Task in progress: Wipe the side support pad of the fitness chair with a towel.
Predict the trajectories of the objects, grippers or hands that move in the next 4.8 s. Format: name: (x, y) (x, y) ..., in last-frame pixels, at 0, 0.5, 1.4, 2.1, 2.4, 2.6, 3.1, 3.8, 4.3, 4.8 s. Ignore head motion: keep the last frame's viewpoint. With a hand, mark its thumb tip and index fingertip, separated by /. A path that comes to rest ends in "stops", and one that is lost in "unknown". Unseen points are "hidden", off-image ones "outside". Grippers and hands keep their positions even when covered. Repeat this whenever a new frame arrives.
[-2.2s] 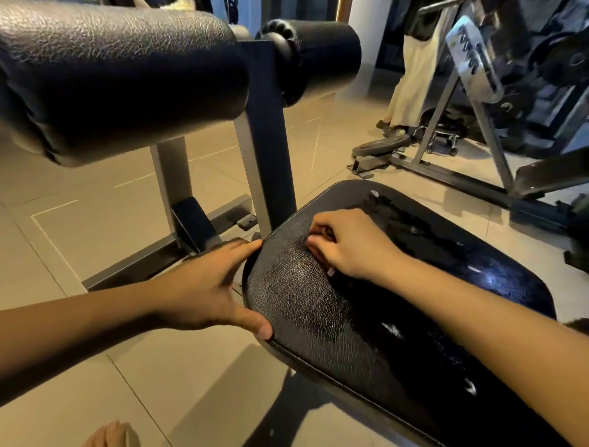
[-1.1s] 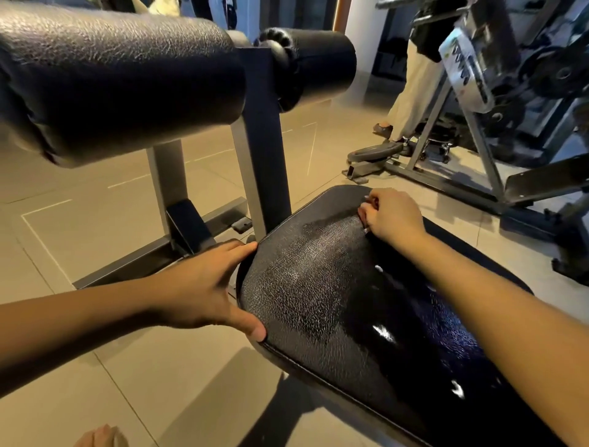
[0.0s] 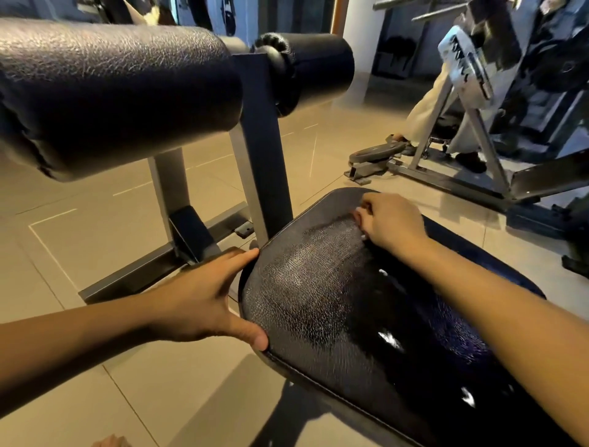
small dark red towel: (360, 224) (321, 254) (277, 307) (307, 291) (297, 279) (299, 275) (327, 236) (369, 243) (371, 223) (333, 245)
right hand: (355, 207)/(360, 210) (308, 235)/(314, 237) (257, 300)/(268, 299) (284, 275)/(296, 278) (280, 264)/(293, 266) (282, 261)/(295, 265) (322, 219)/(327, 220) (358, 237)/(363, 238) (366, 211)/(369, 212) (322, 226)/(328, 225)

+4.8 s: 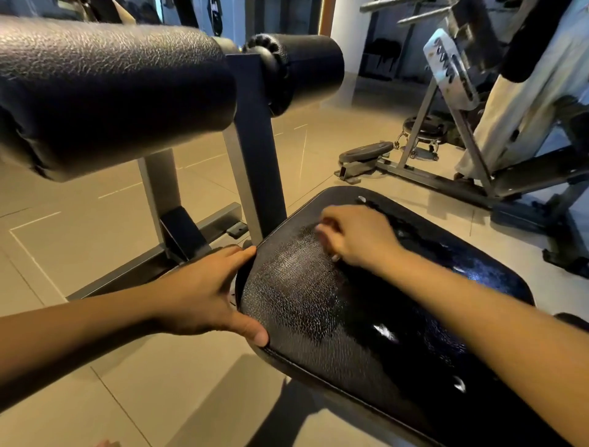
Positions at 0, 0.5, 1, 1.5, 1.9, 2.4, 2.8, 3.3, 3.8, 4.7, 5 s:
small dark red towel: (328, 242) (318, 274) (319, 324) (299, 326) (400, 270) (443, 273) (377, 302) (358, 321) (332, 335) (332, 297) (424, 265)
left hand: (268, 337)/(270, 243) (266, 338)/(264, 242) (291, 358)/(297, 245) (294, 363)/(286, 248) (291, 361)/(288, 251) (292, 366)/(287, 251) (291, 364)/(288, 250) (291, 360)/(286, 251) (292, 358)/(286, 250) (294, 364)/(293, 252) (291, 358)/(292, 252)
right hand: (317, 224)/(322, 223) (303, 254)/(309, 255) (303, 304)/(314, 307) (284, 309)/(295, 310) (390, 257)/(396, 261) (438, 253)/(443, 256) (365, 278)/(371, 282) (343, 298)/(353, 304) (318, 309)/(328, 313) (323, 277)/(331, 283) (419, 247)/(425, 253)

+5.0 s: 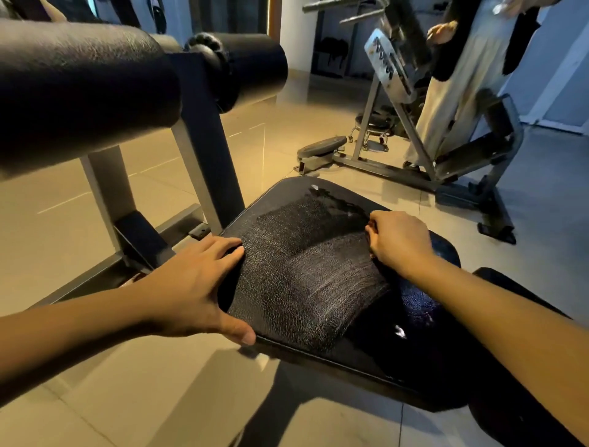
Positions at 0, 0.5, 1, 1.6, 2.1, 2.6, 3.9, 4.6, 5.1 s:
small dark red towel: (371, 239) (392, 247) (389, 248) (367, 248) (389, 249) (389, 250) (294, 298) (351, 277) (331, 302)
left hand: (256, 330)/(251, 238) (259, 331)/(263, 240) (261, 333)/(265, 241) (259, 329)/(265, 239) (258, 331)/(266, 240) (259, 329)/(266, 240) (260, 331)/(267, 239) (276, 340)/(276, 247) (289, 332)/(298, 252)
right hand: (365, 223)/(371, 228) (386, 232)/(390, 235) (383, 231)/(387, 233) (354, 241)/(360, 246) (381, 235)/(386, 238) (383, 232)/(391, 234) (280, 285)/(293, 286) (342, 257)/(349, 259) (324, 285)/(328, 280)

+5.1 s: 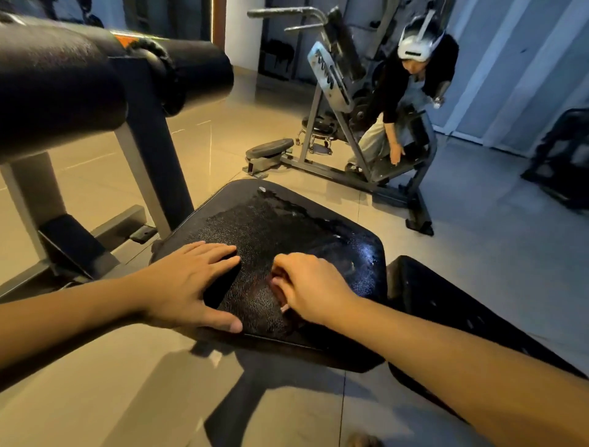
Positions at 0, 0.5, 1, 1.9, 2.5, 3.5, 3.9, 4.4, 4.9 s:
small dark red towel: (278, 291) (263, 300) (257, 309) (371, 281) (317, 321) (323, 332) (368, 273) (376, 265) (370, 267)
left hand: (241, 319)/(248, 249) (240, 327)/(247, 251) (241, 325)/(247, 249) (261, 328)/(269, 252) (268, 329)/(274, 253) (278, 335)/(274, 256) (289, 338)/(273, 258) (291, 340)/(274, 257) (297, 290)/(282, 257)
right hand: (272, 277)/(276, 272) (258, 287)/(258, 284) (253, 292)/(254, 291) (365, 269)/(363, 269) (311, 300)/(308, 297) (318, 313)/(314, 309) (363, 262)/(358, 259) (371, 255)/(365, 250) (365, 254)/(357, 249)

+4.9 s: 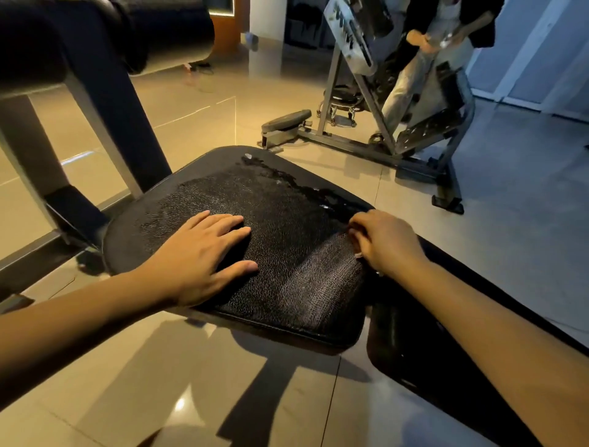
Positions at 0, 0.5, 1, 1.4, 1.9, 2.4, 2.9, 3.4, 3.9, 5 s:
small dark red towel: (355, 241) (359, 245) (366, 245) (331, 266) (322, 267) (336, 262) (348, 257) (345, 252) (365, 252) (333, 258)
right hand: (349, 225)/(343, 220) (354, 232)/(349, 227) (361, 232)/(355, 226) (324, 251)/(315, 245) (315, 250)/(308, 245) (330, 244)/(324, 239) (342, 240)/(335, 234) (340, 235)/(335, 229) (359, 235)/(354, 230) (324, 244)/(319, 237)

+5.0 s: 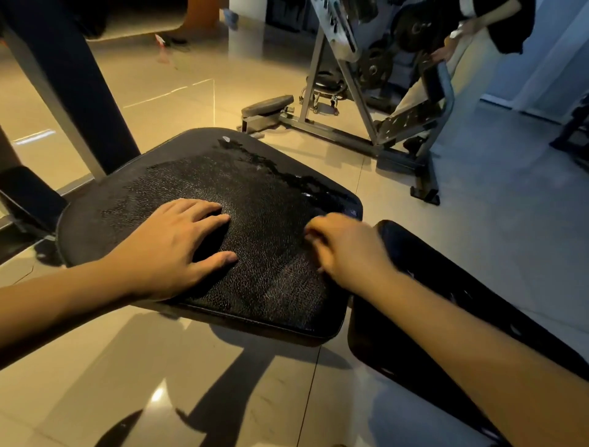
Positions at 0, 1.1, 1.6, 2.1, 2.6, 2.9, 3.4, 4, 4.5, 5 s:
small dark red towel: (314, 248) (250, 224) (252, 225) (247, 212) (247, 209) (331, 194) (348, 201) (348, 198) (336, 198) (281, 191)
left hand: (235, 251)/(230, 215) (227, 204)/(224, 178) stops
right hand: (306, 234)/(300, 226) (243, 208)/(245, 208) (246, 211)/(245, 211) (244, 193)/(245, 195) (241, 194)/(241, 195) (327, 181)/(329, 186) (349, 184)/(351, 190) (352, 182)/(355, 190) (336, 180)/(339, 189) (280, 172)/(285, 179)

